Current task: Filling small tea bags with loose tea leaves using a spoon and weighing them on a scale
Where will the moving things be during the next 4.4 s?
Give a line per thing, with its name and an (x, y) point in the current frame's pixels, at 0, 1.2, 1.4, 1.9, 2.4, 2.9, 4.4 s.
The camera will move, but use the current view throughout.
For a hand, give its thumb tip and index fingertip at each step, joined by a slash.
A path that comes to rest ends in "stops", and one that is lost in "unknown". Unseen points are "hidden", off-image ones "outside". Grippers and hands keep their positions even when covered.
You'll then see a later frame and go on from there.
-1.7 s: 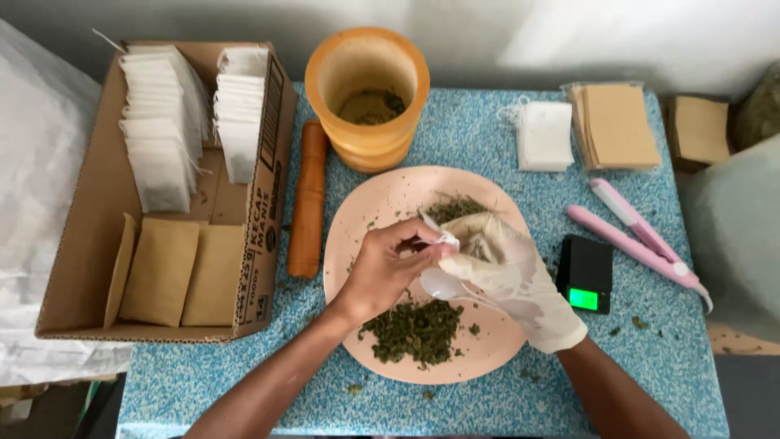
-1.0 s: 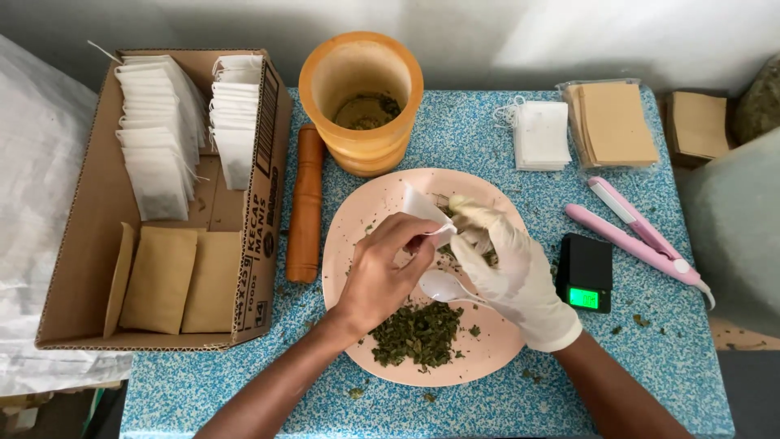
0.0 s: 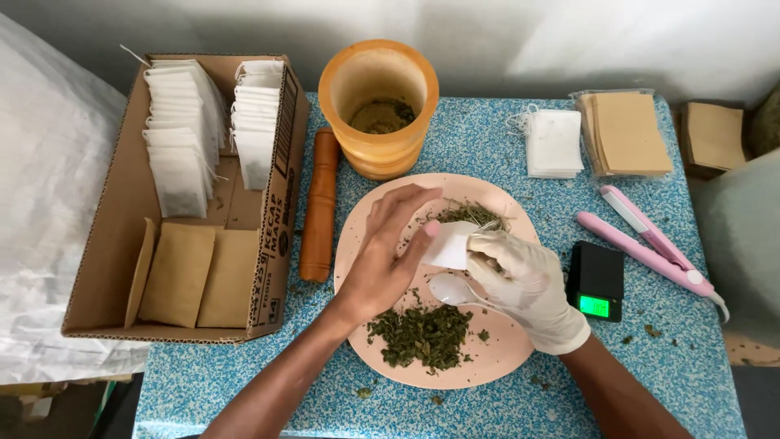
left hand: (427, 226)/(440, 199) (421, 223)/(423, 202) (421, 221)/(415, 187) (419, 227)/(425, 205) (436, 243)/(452, 235) (431, 239)/(448, 233) (450, 267)/(457, 223)
right hand: (471, 268)/(470, 244) (469, 245)/(466, 236) (472, 239)/(472, 226) (483, 238)/(484, 230) (462, 254)/(477, 223) (463, 263)/(463, 241) (463, 261)/(465, 232)

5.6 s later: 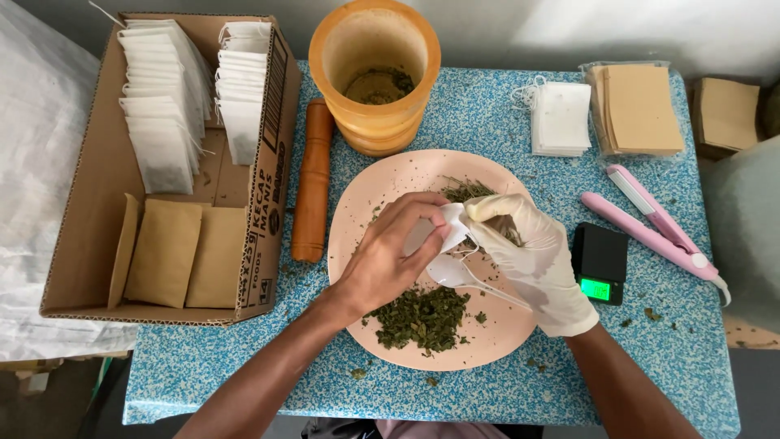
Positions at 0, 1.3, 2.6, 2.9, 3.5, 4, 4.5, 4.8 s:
small white tea bag: (446, 228) (423, 220) (407, 234) (413, 235) (416, 240) (399, 218) (413, 237) (423, 254)
white plastic spoon: (474, 282) (474, 282) (477, 244) (500, 250) (483, 276) (481, 268) (511, 240) (498, 233)
left hand: (443, 232)/(447, 224) (442, 239)/(437, 187) (432, 256)/(424, 197) (433, 258)/(426, 202) (436, 261)/(431, 201) (417, 241)/(410, 187) (433, 266)/(422, 212) (435, 278)/(434, 231)
right hand: (466, 226)/(471, 210) (492, 277)/(499, 254) (489, 291)/(476, 262) (526, 247)/(501, 246) (505, 254)/(487, 261) (508, 247)/(487, 257) (545, 225)/(515, 230) (527, 212)/(496, 216)

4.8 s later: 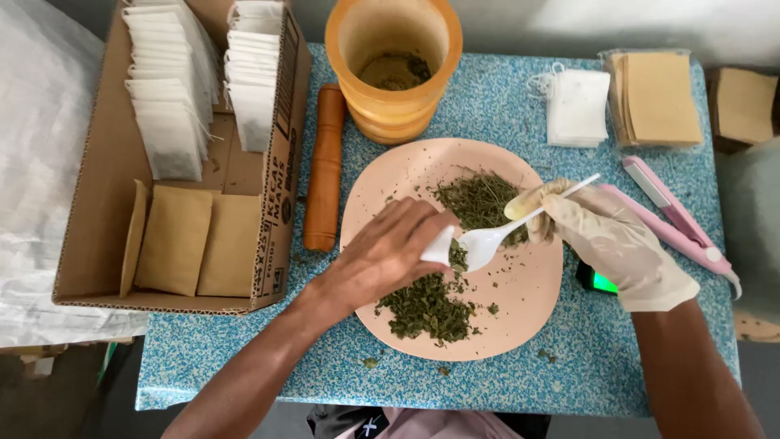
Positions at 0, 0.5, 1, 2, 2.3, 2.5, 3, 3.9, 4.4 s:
small white tea bag: (439, 245) (439, 240) (443, 231) (416, 212) (418, 216) (419, 216) (421, 218) (422, 219) (425, 227)
white plastic spoon: (516, 224) (513, 213) (494, 238) (457, 288) (483, 294) (489, 279) (507, 223) (506, 256) (514, 202)
left hand: (450, 269)/(452, 222) (461, 277)/(456, 212) (458, 261)/(451, 197) (431, 231)/(431, 177) (433, 233)/(435, 180) (435, 237)/(433, 182) (440, 241)/(432, 182) (439, 246)/(430, 188) (451, 265)/(436, 194)
right hand: (548, 204)/(514, 208) (535, 208)/(505, 202) (500, 266)/(481, 243) (473, 269)/(449, 269) (498, 276)/(472, 273) (550, 282)/(491, 278) (531, 227)/(504, 219) (543, 231)/(516, 233) (556, 194)/(540, 193)

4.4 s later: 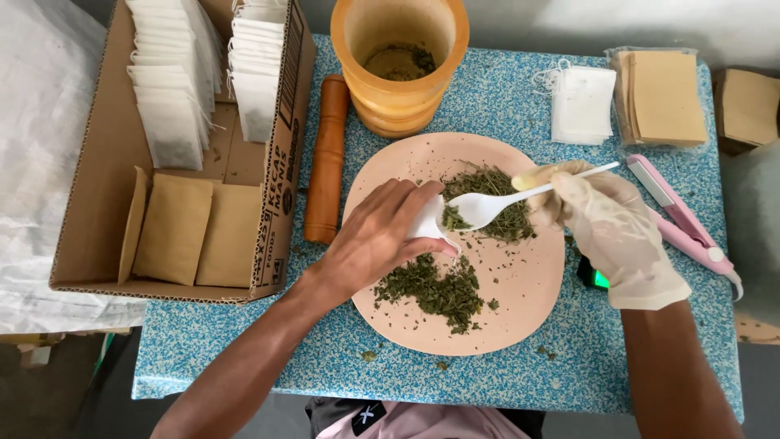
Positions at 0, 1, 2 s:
small white tea bag: (428, 219) (411, 200) (417, 203)
white plastic spoon: (518, 196) (515, 190) (474, 247)
left hand: (453, 258)/(439, 187) (435, 225)/(424, 166) (433, 228)/(427, 179)
right hand: (561, 189)/(544, 187) (532, 186)/(509, 186) (494, 228)/(474, 240)

